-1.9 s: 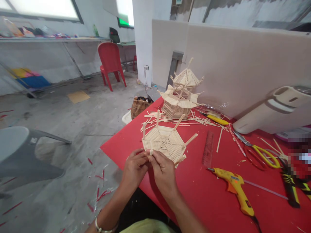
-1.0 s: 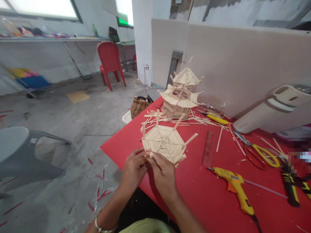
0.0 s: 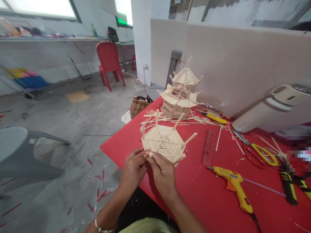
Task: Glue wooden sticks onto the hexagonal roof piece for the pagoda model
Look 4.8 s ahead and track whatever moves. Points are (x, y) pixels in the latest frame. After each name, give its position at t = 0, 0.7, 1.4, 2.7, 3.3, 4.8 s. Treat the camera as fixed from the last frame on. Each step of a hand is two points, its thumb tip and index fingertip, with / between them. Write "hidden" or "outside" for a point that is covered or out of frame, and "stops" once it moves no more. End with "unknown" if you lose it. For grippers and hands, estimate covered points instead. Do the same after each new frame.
yellow hot glue gun: (232, 179) (232, 179) (232, 179) (237, 176) (199, 135) (173, 133)
hexagonal wooden stick roof piece: (163, 142) (163, 142) (163, 142) (168, 144) (169, 145) (174, 146)
wooden stick post: (151, 155) (151, 157) (150, 156) (150, 150) (152, 147) (155, 142)
left hand: (149, 160)/(153, 162) (149, 161)/(153, 158) (150, 160)/(155, 158) (152, 156)/(155, 154) (154, 153)/(157, 153) (155, 152)/(158, 152)
right hand: (150, 159)/(144, 154) (150, 159)/(144, 155) (153, 165)/(151, 150) (236, 187)/(234, 185) (199, 151)/(195, 144) (171, 140)/(173, 139)

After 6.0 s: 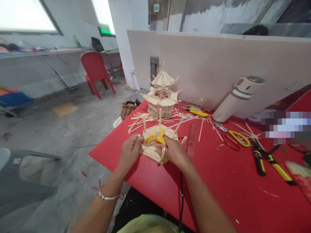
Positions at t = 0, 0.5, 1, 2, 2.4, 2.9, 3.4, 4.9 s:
wooden stick post: (140, 140) (138, 141) (139, 142) (139, 142) (139, 142) (138, 142) (138, 143) (136, 146)
left hand: (141, 138)/(143, 144) (139, 139)/(141, 146) (139, 139)/(141, 146) (139, 139)/(141, 146) (139, 139)/(141, 146) (139, 140)/(141, 147) (139, 141)/(141, 147) (135, 144)/(139, 149)

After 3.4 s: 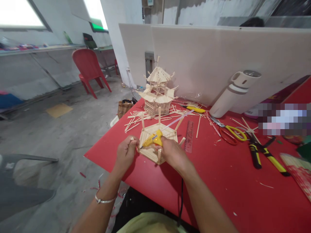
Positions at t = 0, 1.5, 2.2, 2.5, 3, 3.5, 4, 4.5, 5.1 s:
wooden stick post: (135, 142) (132, 146) (129, 151) (127, 153) (126, 155) (125, 157) (124, 157) (124, 157) (123, 154)
left hand: (135, 140)/(137, 147) (131, 144)/(136, 149) (126, 151)/(133, 151) (124, 154)/(130, 153) (122, 158)/(128, 156) (121, 159)/(125, 157) (120, 158)/(124, 156) (119, 157)/(123, 156) (119, 154)/(120, 155)

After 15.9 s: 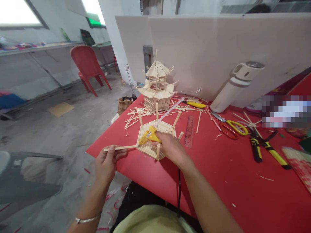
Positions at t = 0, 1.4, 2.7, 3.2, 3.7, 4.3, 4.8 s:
yellow hot glue gun: (150, 135) (151, 134) (152, 132) (226, 138) (224, 148) (221, 161) (221, 161)
wooden stick post: (120, 148) (119, 148) (129, 139) (130, 139) (133, 139) (135, 140) (135, 137)
left hand: (115, 146)/(117, 147) (114, 146)/(117, 146) (131, 138)/(131, 143) (133, 139)/(133, 142) (136, 141)/(136, 143) (136, 143)/(138, 144) (135, 144)/(137, 149)
right hand: (154, 143)/(155, 141) (154, 142)/(155, 141) (154, 140)/(156, 139) (222, 146)/(222, 148) unknown

